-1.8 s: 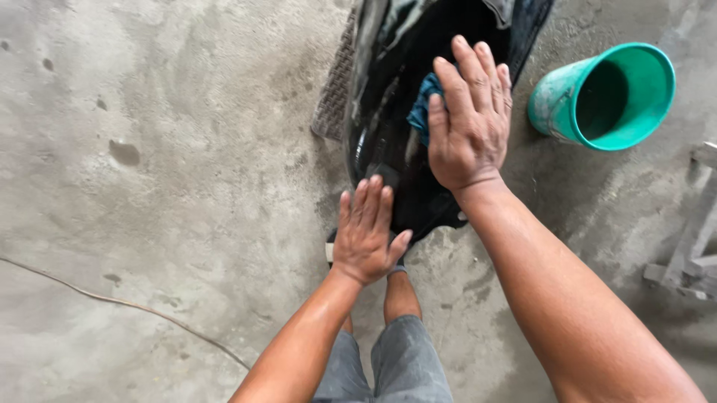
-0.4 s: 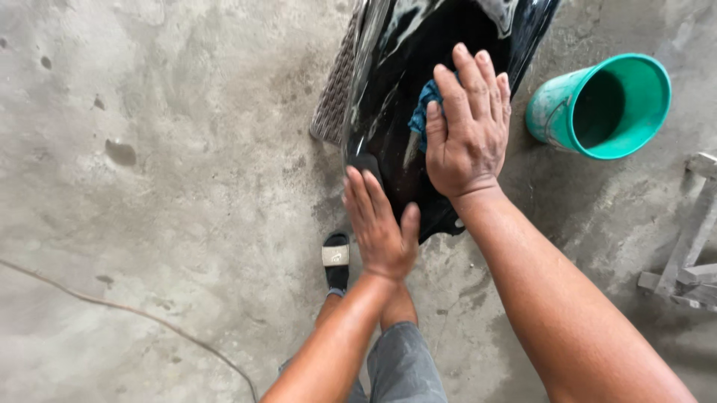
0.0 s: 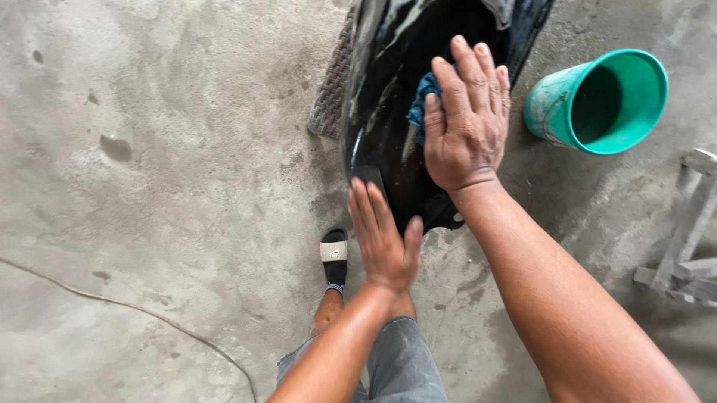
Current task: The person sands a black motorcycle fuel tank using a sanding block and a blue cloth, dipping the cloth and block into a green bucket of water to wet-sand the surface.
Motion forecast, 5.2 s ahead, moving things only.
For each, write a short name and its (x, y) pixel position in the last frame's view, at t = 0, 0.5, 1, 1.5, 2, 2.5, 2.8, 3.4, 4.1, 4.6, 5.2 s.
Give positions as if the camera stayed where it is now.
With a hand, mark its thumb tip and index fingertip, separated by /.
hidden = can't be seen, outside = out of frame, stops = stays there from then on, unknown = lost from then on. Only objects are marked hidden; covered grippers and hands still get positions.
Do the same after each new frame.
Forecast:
blue cloth: (425, 104) (426, 108) (424, 104) (422, 94) (431, 91) (412, 66) (352, 140) (367, 260) outside (635, 393) outside
dark gray sanding block: (371, 182) (354, 158) (360, 133) (389, 105) (378, 203) (351, 228) (334, 230) (296, 266) (445, 356) (572, 402) outside
left hand: (418, 220)/(369, 185) (405, 194)/(352, 159) (409, 183)/(359, 143) (418, 181)/(391, 135) (389, 224)/(360, 192) (351, 234)/(341, 209) (328, 238)/(328, 221) (287, 272)/(292, 249) (420, 384)/(443, 357) outside/(583, 383) outside
right hand: (433, 95)/(436, 61) (436, 100)/(437, 67) (433, 97)/(435, 62) (430, 92)/(434, 55) (421, 103)/(435, 62) (388, 84)/(420, 48) (357, 175)/(350, 131) (381, 281)/(366, 256) outside (687, 394)/(660, 378) outside

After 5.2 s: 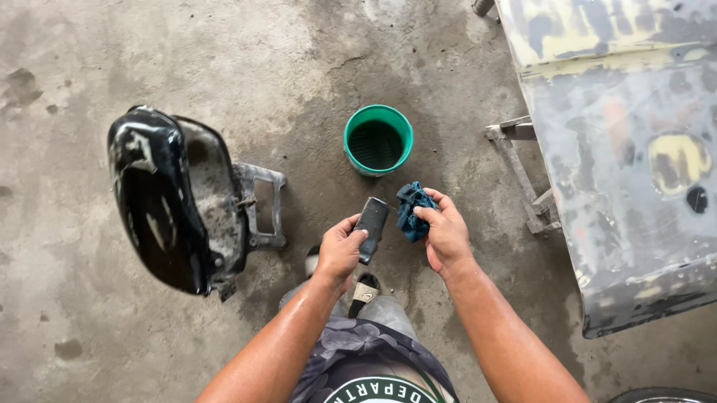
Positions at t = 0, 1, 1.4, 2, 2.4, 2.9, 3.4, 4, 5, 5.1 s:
blue cloth: (413, 210) hidden hidden (382, 135) (373, 144) (376, 142) (395, 83) (420, 26) stops
dark gray sanding block: (371, 227) (357, 151) (367, 155) (371, 145) (371, 150) (365, 142) (384, 80) (404, 45) (388, 26) (391, 25)
left hand: (366, 231)/(371, 217) (356, 151)/(356, 148) (367, 157)/(365, 154) (370, 147)/(368, 144) (371, 147)/(372, 142) (365, 146)/(364, 141) (385, 89)/(384, 80) (401, 48)/(398, 33) (385, 34)/(388, 18) (388, 34)/(391, 16)
right hand: (418, 209)/(422, 190) (393, 164)/(396, 161) (373, 157)/(372, 145) (384, 130)/(383, 131) (375, 135)/(379, 142) (377, 142)/(378, 143) (395, 72)/(388, 78) (417, 12)/(413, 16) outside/(418, 9) outside/(415, 8)

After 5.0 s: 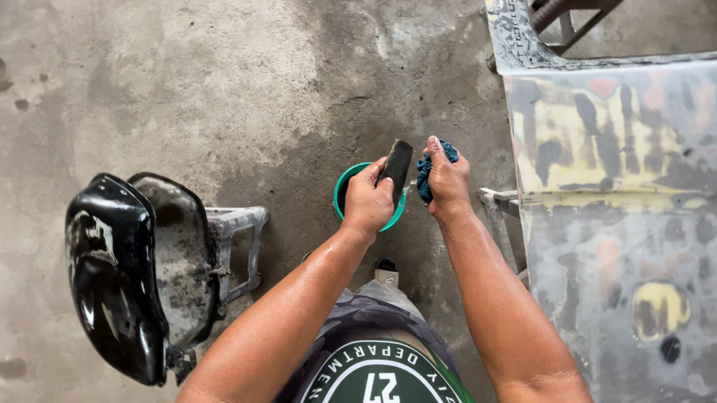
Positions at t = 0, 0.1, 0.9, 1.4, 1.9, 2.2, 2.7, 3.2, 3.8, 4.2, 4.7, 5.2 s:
blue cloth: (431, 168) (426, 171) (420, 165) (366, 232) (101, 275) (65, 279) (125, 360) (123, 325) (137, 358) outside outside (79, 385)
dark gray sanding block: (395, 170) (399, 172) (337, 204) (281, 290) (99, 372) (66, 370) (51, 366) (69, 385) (68, 400) (78, 394) outside outside
left hand: (390, 180)/(396, 159) (394, 182)/(400, 161) (329, 217)/(335, 192) (280, 302)/(276, 278) (97, 382)/(95, 360) (64, 378)/(60, 359) (51, 376)/(48, 354) (68, 393)/(67, 372) outside/(64, 388) outside/(77, 382) outside (71, 388)/(82, 375)
right hand: (433, 138)/(429, 153) (429, 139)/(427, 153) (412, 146)/(413, 160) (357, 236)/(369, 218) (124, 280)/(83, 265) (77, 321)/(52, 290) (150, 370)/(122, 367) (131, 358)/(117, 339) (163, 375)/(138, 374) outside outside (159, 393)/(157, 395)

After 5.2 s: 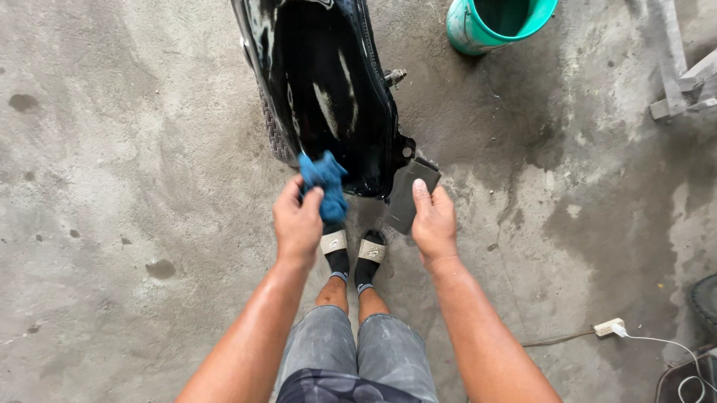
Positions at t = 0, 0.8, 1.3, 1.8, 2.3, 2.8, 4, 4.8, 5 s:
blue cloth: (324, 185) (350, 59) (350, 59) (353, 61) (349, 58) (354, 53) (359, 84) stops
dark gray sanding block: (411, 195) (387, 134) (390, 132) (391, 114) (386, 114) (390, 133) (388, 132) (388, 106) (385, 171)
left hand: (319, 188)/(322, 175) (355, 85)/(352, 37) (357, 90)/(354, 41) (357, 94)/(354, 44) (357, 87)/(352, 36) (355, 85)/(351, 34) (363, 111)/(359, 62) (360, 119)/(360, 71) (359, 118)/(358, 69)
right hand: (417, 180)/(408, 188) (378, 151)/(390, 133) (383, 145)/(393, 128) (384, 135)/(394, 120) (381, 138)/(389, 123) (382, 148)/(392, 133) (381, 147)/(394, 129) (382, 132)/(394, 116) (377, 179)/(388, 161)

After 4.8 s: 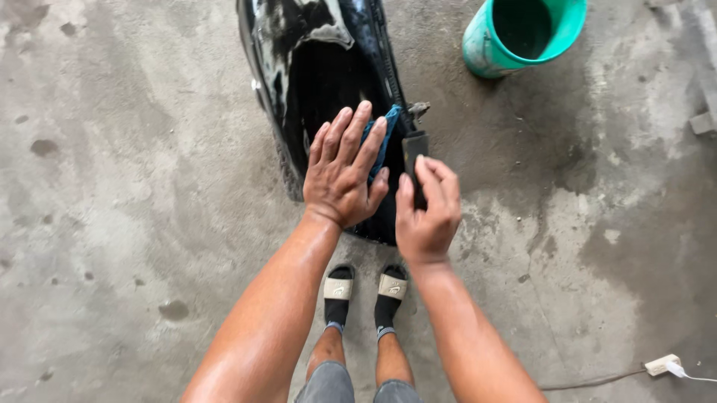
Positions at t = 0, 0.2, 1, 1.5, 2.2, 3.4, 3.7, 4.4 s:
dark gray sanding block: (416, 160) (414, 232) (417, 212) (418, 231) (414, 171) (415, 165) (414, 236) (416, 156)
right hand: (409, 188)/(423, 171) (405, 241)/(417, 221) (407, 228)/(419, 209) (407, 243)/(419, 223) (411, 190)/(423, 169) (406, 190)/(415, 169) (403, 240)/(413, 221) (410, 194)/(421, 173)

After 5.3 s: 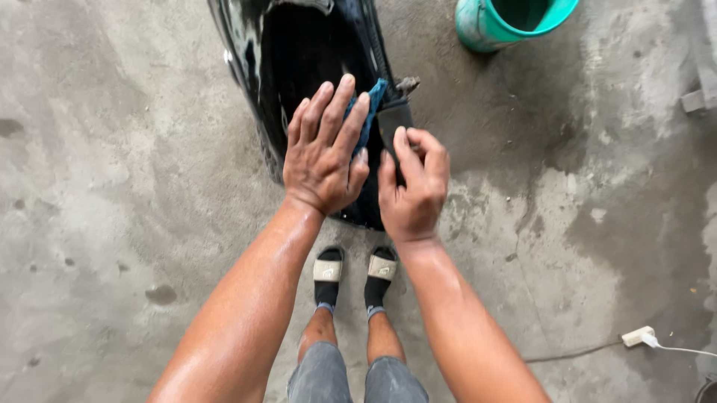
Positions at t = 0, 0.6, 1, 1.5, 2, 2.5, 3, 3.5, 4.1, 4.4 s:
blue cloth: (369, 110) (368, 107) (368, 121) (366, 117) (368, 118) (335, 74) (312, 39) (317, 48) (314, 43) (312, 41)
dark gray sanding block: (394, 130) (398, 214) (394, 191) (396, 210) (400, 225) (396, 173) (369, 79) (351, 91) (364, 158) (343, 96)
left hand: (362, 157)/(363, 102) (360, 155)/(363, 99) (359, 161)/(361, 104) (358, 160)/(360, 103) (359, 158)/(360, 103) (334, 104)/(331, 50) (314, 82)/(301, 23) (312, 83)/(301, 28) (310, 81)/(298, 21) (309, 80)/(296, 22)
right hand: (392, 176)/(398, 154) (389, 229)/(400, 207) (391, 210)/(397, 190) (387, 227)/(396, 206) (389, 237)/(401, 218) (391, 196)/(397, 176) (376, 118)/(382, 87) (363, 129)/(358, 103) (369, 184)/(370, 159) (357, 117)/(349, 98)

